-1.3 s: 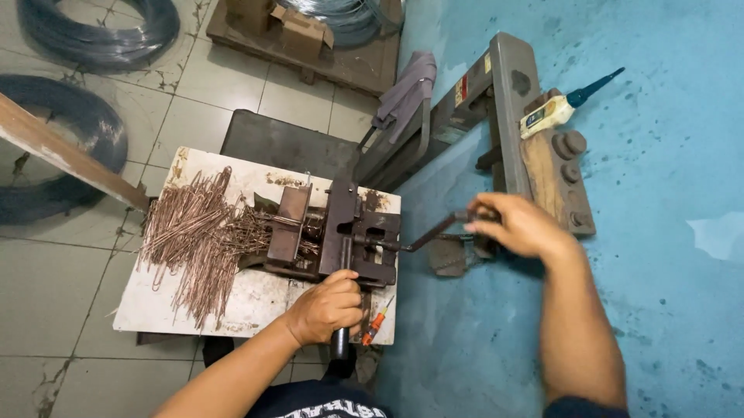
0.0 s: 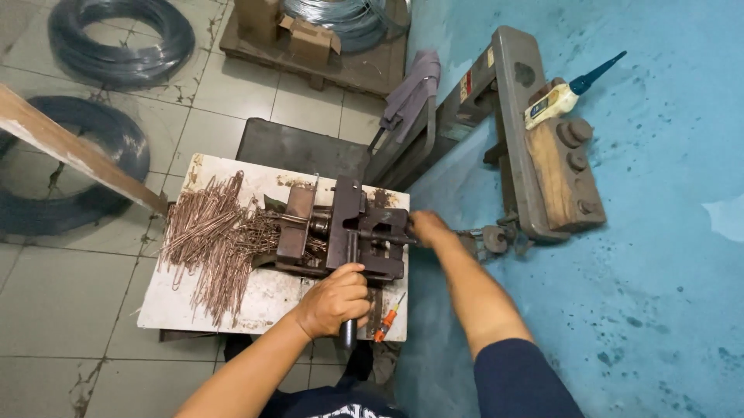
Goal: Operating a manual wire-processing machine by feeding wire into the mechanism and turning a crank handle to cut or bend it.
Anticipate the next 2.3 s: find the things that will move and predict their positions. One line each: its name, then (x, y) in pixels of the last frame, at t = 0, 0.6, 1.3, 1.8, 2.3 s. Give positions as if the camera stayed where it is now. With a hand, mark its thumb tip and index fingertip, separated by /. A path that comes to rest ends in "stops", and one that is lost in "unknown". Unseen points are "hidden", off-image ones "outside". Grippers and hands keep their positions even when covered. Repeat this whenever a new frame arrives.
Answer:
black clamp lever with round handle: (351, 253) (377, 179) (364, 94) (357, 104) (357, 104)
metal crank handle: (413, 235) (425, 280) (423, 269) (423, 257) (420, 257)
left hand: (375, 315)/(362, 310) (418, 151)/(383, 171) (349, 118)/(345, 89) (318, 237)/(320, 224) (306, 239)/(321, 223)
right hand: (407, 229)/(407, 225) (408, 308)/(438, 335) (407, 294)/(417, 296) (402, 288)/(418, 274) (389, 302)/(401, 288)

